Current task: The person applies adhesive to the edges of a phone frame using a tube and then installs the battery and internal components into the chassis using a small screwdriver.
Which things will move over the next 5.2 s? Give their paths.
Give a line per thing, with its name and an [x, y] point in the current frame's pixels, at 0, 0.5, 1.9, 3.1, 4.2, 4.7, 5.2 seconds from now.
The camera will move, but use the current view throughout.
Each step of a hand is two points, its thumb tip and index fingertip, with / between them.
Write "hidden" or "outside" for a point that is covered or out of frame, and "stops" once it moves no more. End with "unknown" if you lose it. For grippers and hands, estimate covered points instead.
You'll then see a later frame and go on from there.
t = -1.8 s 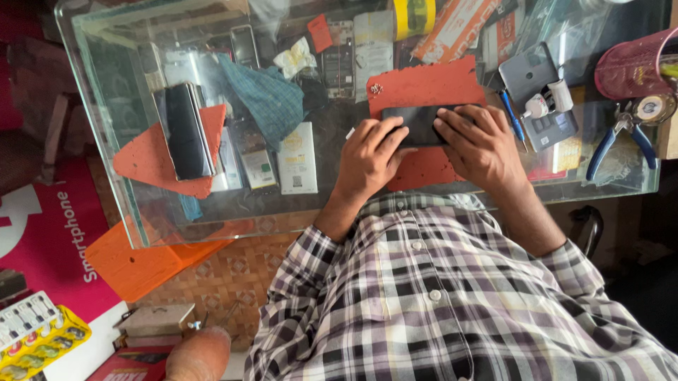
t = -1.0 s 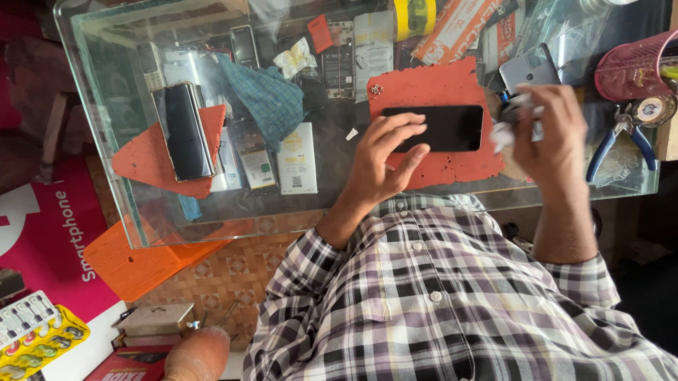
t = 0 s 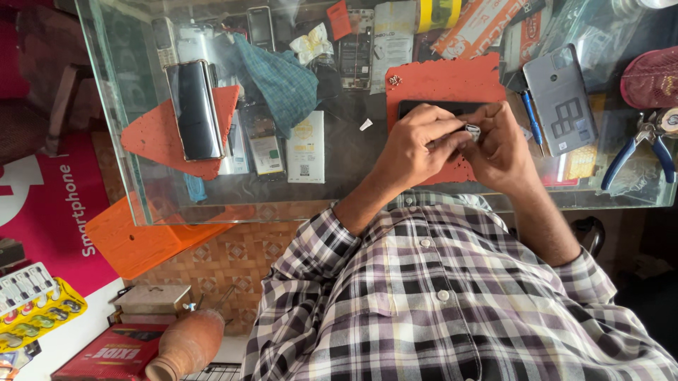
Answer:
black smartphone: [445, 114] [452, 127] [453, 106] [419, 97] stops
crumpled adhesive tube: [470, 132] [543, 106] [501, 138] [453, 94] [455, 99] [459, 105] [460, 112]
left hand: [469, 136]/[466, 125] [452, 171]/[456, 98] [471, 114]/[449, 88] [404, 62]/[389, 70] [407, 61]/[392, 69] [408, 58]/[393, 66] [404, 56]/[389, 66]
right hand: [461, 142]/[473, 120] [551, 103]/[550, 109] [502, 136]/[504, 122] [451, 95]/[466, 81] [455, 94]/[466, 91] [457, 102]/[471, 98] [456, 108]/[473, 107]

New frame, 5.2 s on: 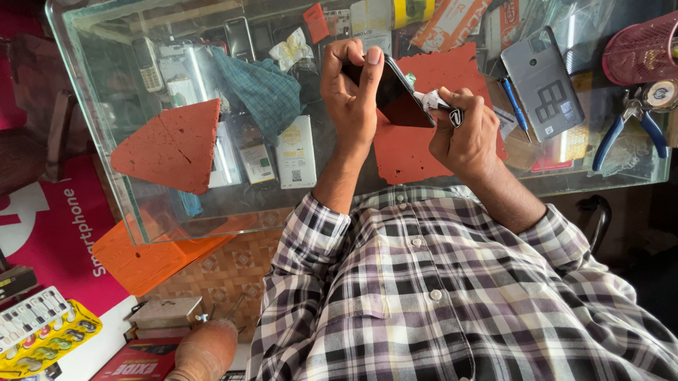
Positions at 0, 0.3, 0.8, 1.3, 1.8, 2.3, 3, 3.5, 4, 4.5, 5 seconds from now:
black smartphone: [396, 92] [397, 91] [397, 91] [395, 90] [394, 89] [395, 89] [391, 86] [398, 94] [443, 138] [443, 134] [440, 130]
crumpled adhesive tube: [440, 105] [443, 106] [444, 109] [447, 114] [451, 119] [455, 123] [459, 123] [465, 130] [511, 164] [496, 187] [484, 184]
left hand: [376, 54]/[362, 65] [379, 53]/[366, 65] [378, 53]/[364, 64] [371, 50]/[359, 64] [369, 48]/[358, 60] [370, 49]/[358, 61] [364, 45]/[354, 58] [400, 59]/[362, 59] [468, 152]/[425, 131] [474, 149]/[427, 89] [473, 147]/[422, 89]
right hand: [436, 101]/[452, 98] [439, 104]/[455, 101] [440, 108]/[454, 101] [444, 111]/[455, 106] [450, 117]/[461, 115] [452, 122]/[463, 118] [458, 126]/[466, 117] [462, 129]/[474, 119] [504, 152]/[513, 138] [490, 175]/[500, 160] [479, 175]/[487, 162]

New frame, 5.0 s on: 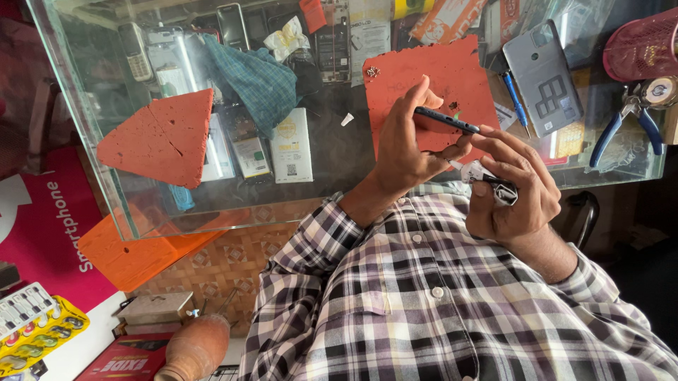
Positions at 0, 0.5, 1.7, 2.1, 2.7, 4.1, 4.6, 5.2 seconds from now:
black smartphone: [443, 124] [435, 110] [439, 111] stops
crumpled adhesive tube: [487, 180] [484, 152] [500, 147] [495, 148] [497, 152] [478, 145] [473, 143] [462, 140]
left hand: [474, 142]/[425, 82] [467, 129]/[414, 66] [470, 125]/[416, 63] [473, 128]/[423, 67] [471, 129]/[424, 68] [472, 130]/[427, 69] [474, 137]/[429, 71] [474, 143]/[432, 74]
right hand: [482, 170]/[491, 157] [480, 143]/[488, 132] [496, 139]/[511, 129] [490, 136]/[504, 130] [493, 143]/[508, 133] [480, 131]/[488, 125] [474, 133]/[484, 125] [462, 131]/[470, 122]

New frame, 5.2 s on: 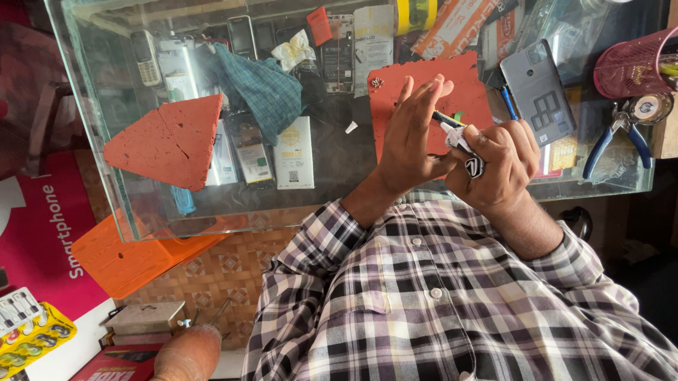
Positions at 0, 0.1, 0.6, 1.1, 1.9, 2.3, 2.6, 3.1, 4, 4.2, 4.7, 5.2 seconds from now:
black smartphone: [445, 120] [445, 119] [445, 118] [446, 119] [449, 120] [449, 120] [448, 119] [450, 119] [443, 113] [439, 111] [407, 100] [414, 102]
crumpled adhesive tube: [463, 147] [461, 146] [476, 149] [483, 153] [471, 148] [470, 148] [476, 149] [484, 151] [496, 154] [490, 152] [527, 106] [504, 131]
left hand: [474, 151]/[435, 84] [473, 149]/[436, 83] [472, 137]/[426, 76] [474, 138]/[428, 77] [477, 150]/[440, 84] [477, 149]/[440, 84] [475, 145]/[434, 79] [477, 137]/[433, 78] [472, 130]/[422, 72] [469, 129]/[417, 68] [397, 84]/[356, 51] [388, 82]/[370, 59]
right hand: [463, 139]/[470, 130] [459, 139]/[470, 131] [480, 138]/[486, 133] [482, 142]/[492, 137] [473, 136]/[478, 131] [472, 137]/[479, 132] [482, 137]/[486, 132] [485, 136]/[493, 134] [498, 140]/[507, 140] [494, 141]/[503, 140] [511, 107]/[519, 94] [495, 127]/[509, 110]

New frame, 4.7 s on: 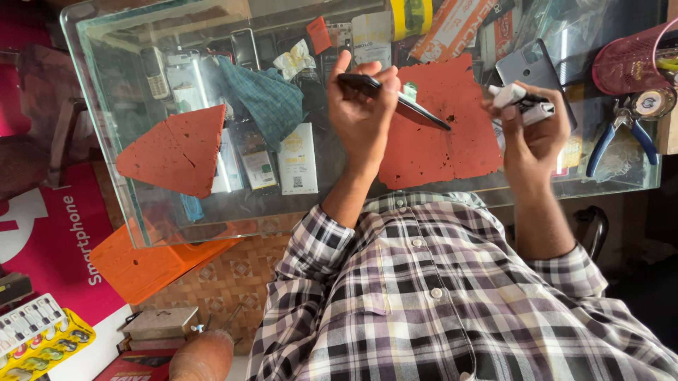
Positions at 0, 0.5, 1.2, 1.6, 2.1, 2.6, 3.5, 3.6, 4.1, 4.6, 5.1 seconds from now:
black smartphone: [400, 101] [408, 102] [421, 107] [419, 106] [411, 102] [401, 99] [444, 124] [451, 128] [459, 116] [421, 115] [418, 118]
crumpled adhesive tube: [520, 102] [497, 127] [457, 139] [457, 135] [468, 133] [525, 120] [475, 99] stops
left hand: [389, 84]/[349, 54] [381, 83]/[364, 62] [406, 102]/[379, 83] [402, 99]/[376, 82] [388, 95]/[363, 79] [365, 91]/[345, 79] [467, 148]/[436, 78] [477, 151]/[432, 86] [391, 119]/[395, 100] [406, 109]/[382, 79] [410, 117]/[369, 85]
right hand: [504, 103]/[513, 90] [488, 124]/[501, 106] [450, 130]/[463, 122] [461, 127]/[466, 120] [475, 124]/[477, 120] [519, 112]/[529, 114] [456, 150]/[468, 104] [444, 146]/[455, 107] [485, 137]/[504, 126] [471, 138]/[493, 124] [484, 129]/[487, 129]

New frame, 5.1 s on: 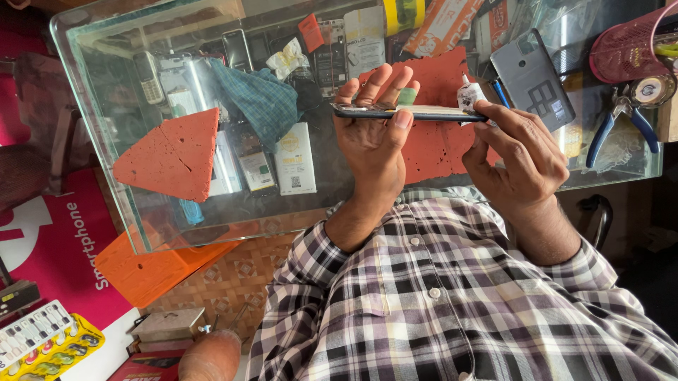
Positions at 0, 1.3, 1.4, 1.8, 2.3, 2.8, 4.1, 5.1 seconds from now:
black smartphone: [413, 114] [408, 112] [407, 111] [405, 102] [421, 98] [424, 99] [403, 104] [407, 95]
crumpled adhesive tube: [470, 96] [470, 96] [470, 96] hidden hidden hidden [493, 95] [458, 133]
left hand: [405, 114]/[362, 83] [421, 119]/[380, 85] [421, 116]/[384, 90] [415, 95]/[387, 75] [363, 78]/[404, 78] [356, 82]/[400, 66] [394, 100]/[363, 77] [406, 91]/[362, 70]
right hand: [482, 123]/[484, 124] [441, 133]/[429, 114] [440, 133]/[431, 112] [457, 124]/[435, 93] [468, 110]/[451, 83] [465, 108]/[455, 84] [483, 96]/[499, 67] [457, 130]/[461, 114]

